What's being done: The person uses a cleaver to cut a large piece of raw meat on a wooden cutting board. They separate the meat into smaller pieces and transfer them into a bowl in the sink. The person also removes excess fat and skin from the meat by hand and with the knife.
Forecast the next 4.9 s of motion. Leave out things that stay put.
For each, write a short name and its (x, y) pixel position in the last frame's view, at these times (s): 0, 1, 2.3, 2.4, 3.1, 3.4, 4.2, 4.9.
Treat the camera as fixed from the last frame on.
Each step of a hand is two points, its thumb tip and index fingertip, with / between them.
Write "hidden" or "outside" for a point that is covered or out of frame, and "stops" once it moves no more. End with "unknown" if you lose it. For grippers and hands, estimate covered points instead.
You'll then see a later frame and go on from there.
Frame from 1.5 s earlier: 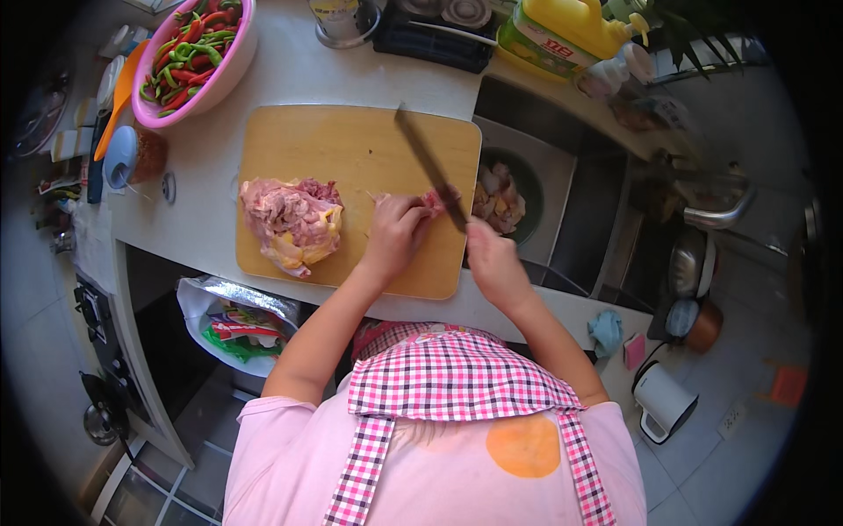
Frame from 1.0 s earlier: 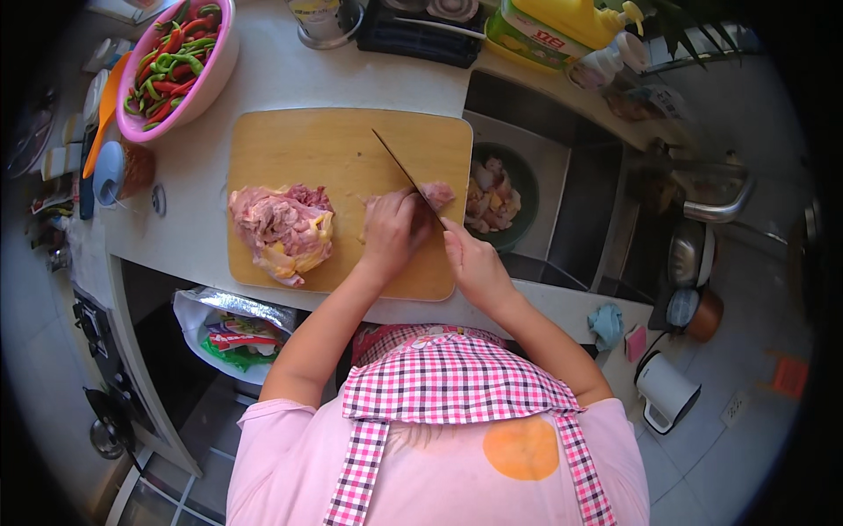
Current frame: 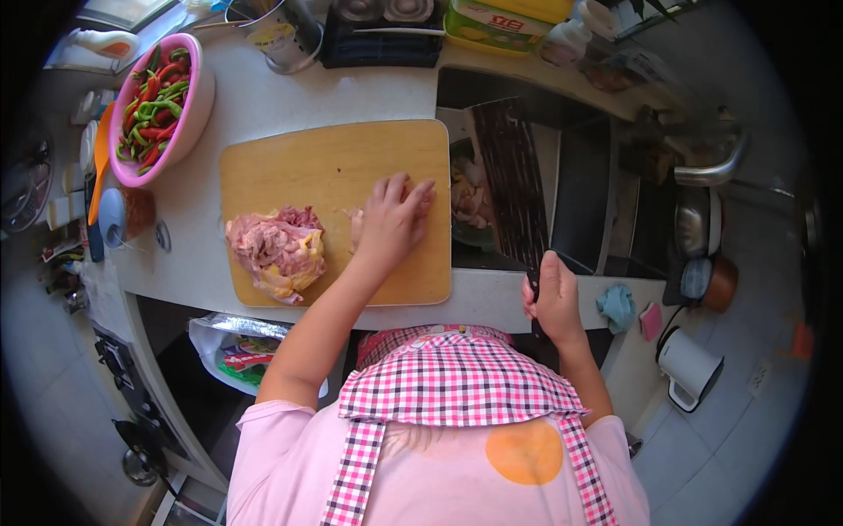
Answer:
black cleaver: (511, 184) (515, 194) (362, 212) (361, 210) (354, 195) (363, 166) (374, 190) (355, 182)
chicken wing piece with skin: (356, 226) (386, 239) (364, 237) (365, 233) (359, 237) (359, 237) (369, 225) (365, 216)
left hand: (419, 213)/(427, 187) (390, 241)/(376, 228) (384, 250)/(380, 242) (384, 246)/(379, 238) (367, 259)/(364, 258) (367, 260)/(363, 258) (400, 235)/(393, 223) (376, 213)/(370, 205)
right hand: (545, 255)/(528, 282) (526, 269)/(527, 279) (416, 255)/(418, 247) (415, 255)/(417, 245) (407, 234)/(404, 217) (413, 227)/(412, 217) (422, 241)/(426, 230) (408, 228)/(419, 229)

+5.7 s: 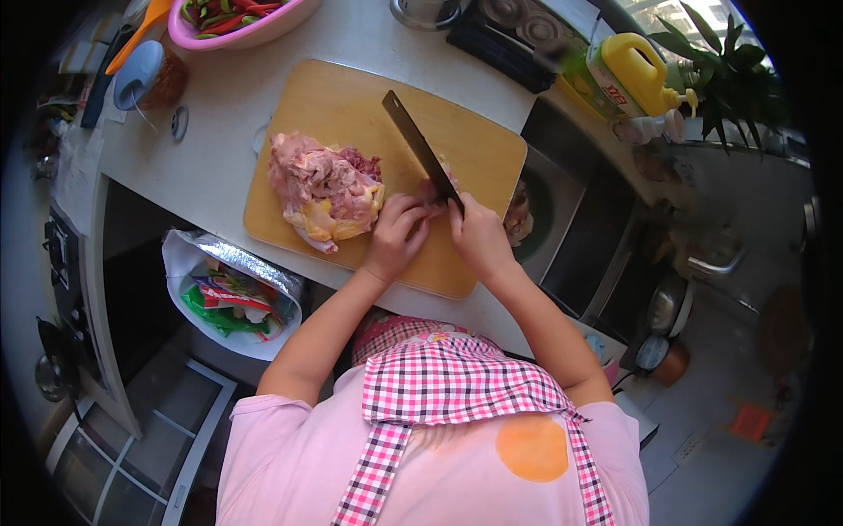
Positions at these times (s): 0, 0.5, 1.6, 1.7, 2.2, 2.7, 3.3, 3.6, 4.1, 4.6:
black cleaver: (420, 147) (425, 137) (412, 154) (418, 158) (458, 155) (451, 215) (415, 171) (415, 193) (428, 172) (540, 227)
chicken wing piece with skin: (432, 195) (431, 204) (435, 211) (439, 206) (442, 221) (461, 218) (449, 232) (445, 238) (406, 258) (419, 236)
left hand: (423, 219)/(424, 209) (423, 219)/(422, 209) (432, 223)/(434, 207) (432, 228)/(434, 212) (431, 239)/(430, 229) (437, 240)/(446, 226) (429, 237)/(433, 227) (424, 245)/(427, 234) (399, 237)/(393, 232) (388, 241)/(390, 219)
right hand: (452, 202)/(458, 203) (456, 208)/(459, 205) (446, 213)/(448, 195) (444, 214)/(446, 197) (480, 229)/(481, 236) (468, 278)/(472, 282) (444, 245)/(447, 245) (446, 257)/(448, 256) (453, 230)/(455, 232) (537, 277)/(534, 294)

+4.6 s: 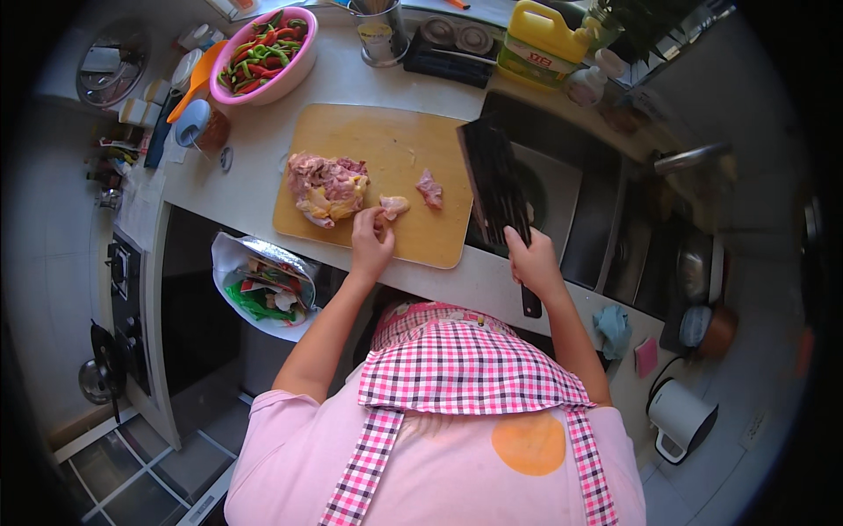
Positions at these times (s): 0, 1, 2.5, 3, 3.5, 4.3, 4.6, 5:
black cleaver: (495, 181) (591, 221) (589, 243) (523, 234) (496, 237) (481, 214) (470, 228) (452, 242)
small scrap of chicken fat: hidden hidden hidden hidden hidden (444, 215) (444, 215) (429, 225)
left hand: (386, 230)/(384, 211) (463, 199)/(465, 190) (464, 218)/(483, 222) (466, 211)/(462, 190) (439, 193)/(439, 183) (414, 197)/(421, 184) stops
right hand: (506, 227)/(511, 247) (583, 267)/(580, 291) (582, 289)/(579, 314) (523, 272)/(524, 292) (502, 278)/(503, 296) (490, 250)/(496, 266) (481, 264)/(488, 280) (459, 279)/(466, 294)

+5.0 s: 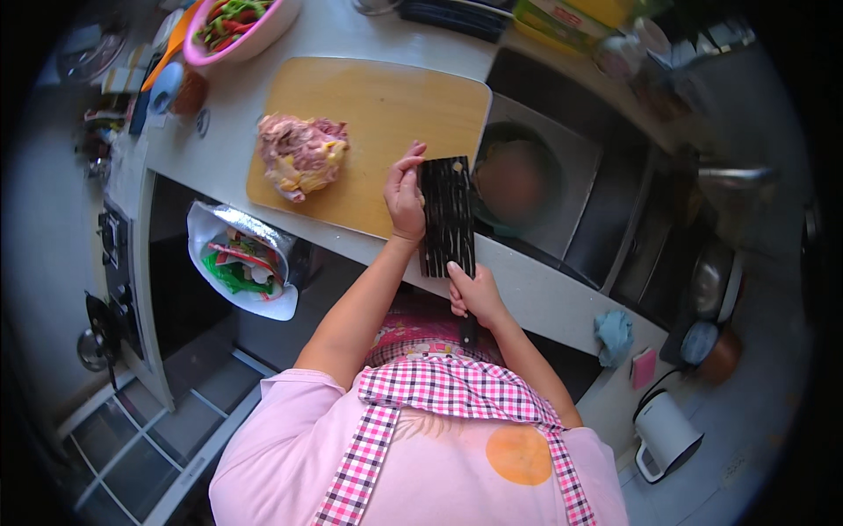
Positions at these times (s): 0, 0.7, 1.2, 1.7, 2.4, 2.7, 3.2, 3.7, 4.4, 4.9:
black cleaver: (447, 220) (256, 266) (250, 265) (263, 259) (272, 254) (241, 287) (240, 268) (250, 261) (237, 266) (248, 257)
small scrap of chicken fat: (421, 197) (242, 266) hidden hidden hidden hidden hidden hidden hidden hidden
left hand: (409, 169)/(418, 155) (218, 268)/(211, 255) (252, 277)/(242, 250) (220, 259)/(226, 240) (207, 270)/(226, 244) (203, 268)/(227, 240) (206, 270)/(248, 250) (208, 267)/(261, 248) (257, 271)/(247, 249) (258, 295)/(260, 269)
right hand: (450, 262)/(456, 281) (283, 288)/(301, 299) (273, 288)/(287, 296) (289, 291)/(307, 302) (298, 286)/(317, 292) (271, 309)/(292, 317) (271, 296)/(291, 306) (275, 289)/(291, 298) (266, 290)/(282, 301) (273, 285)/(289, 299)

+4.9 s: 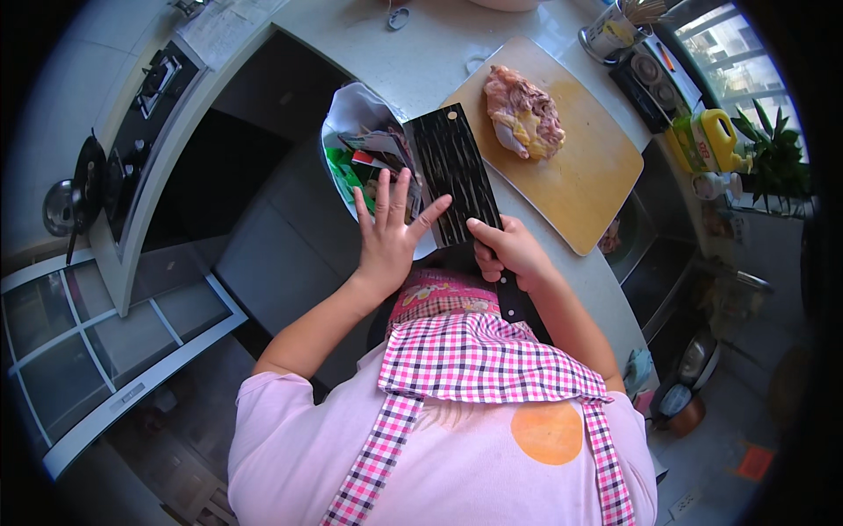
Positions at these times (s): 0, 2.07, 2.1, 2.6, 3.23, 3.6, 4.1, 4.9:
black cleaver: (452, 178) (425, 210) (430, 214) (433, 225) (589, 200) (663, 239) (684, 275) (594, 136)
large piece of raw chicken: (523, 114) (523, 114) (523, 114) (523, 114) (523, 114) (529, 119) (543, 135) (566, 140)
left hand: (403, 223)/(448, 196) (342, 202)/(379, 173) (344, 203)/(385, 178) (362, 198)/(397, 195) (410, 174)/(423, 166) (512, 153)/(518, 86) (508, 148)/(535, 106) (556, 145)/(564, 125)
right hand: (470, 219)/(485, 241) (487, 249)/(490, 243) (490, 249)/(492, 240) (499, 250)/(499, 239) (585, 264)/(585, 258) (636, 284)/(633, 287) (655, 308)/(653, 312) (596, 180)/(600, 163)

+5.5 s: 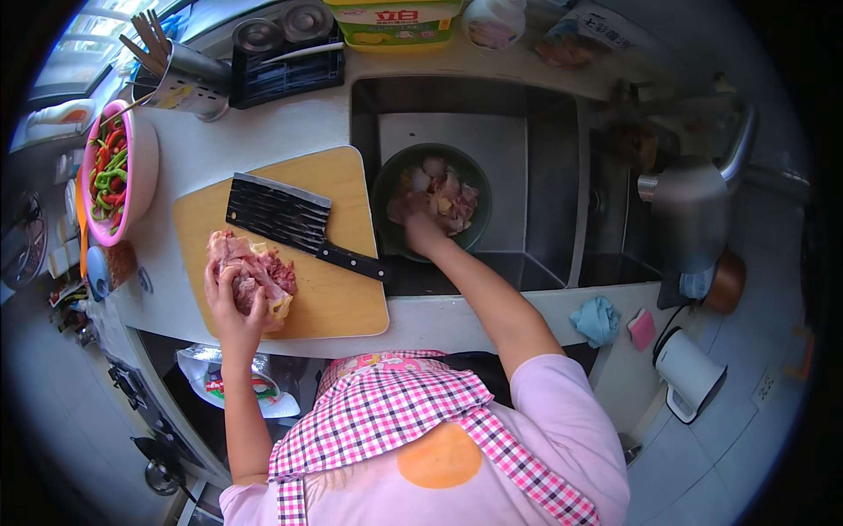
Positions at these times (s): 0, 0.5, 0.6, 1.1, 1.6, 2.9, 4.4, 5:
black cleaver: (282, 216) (282, 216) (282, 216) (282, 216) (282, 216) (289, 206) (294, 215) (303, 215)
large piece of raw chicken: (253, 279) (250, 284) (254, 278) (233, 293) (234, 287) (209, 281) (246, 331) (262, 255)
left hand: (258, 293)/(237, 270) (265, 292)/(208, 265) (261, 276)/(209, 252) (226, 291)/(202, 265) (254, 315)/(215, 279) (218, 298)/(207, 283) (260, 350)/(238, 340) (272, 308)/(236, 288)
right hand: (408, 221)/(397, 204) (383, 245)/(378, 240) (327, 281)/(315, 265) (262, 280)/(268, 273) (257, 279)/(259, 272) (344, 249)/(323, 218) (350, 283)/(342, 257) (349, 287)/(352, 269)

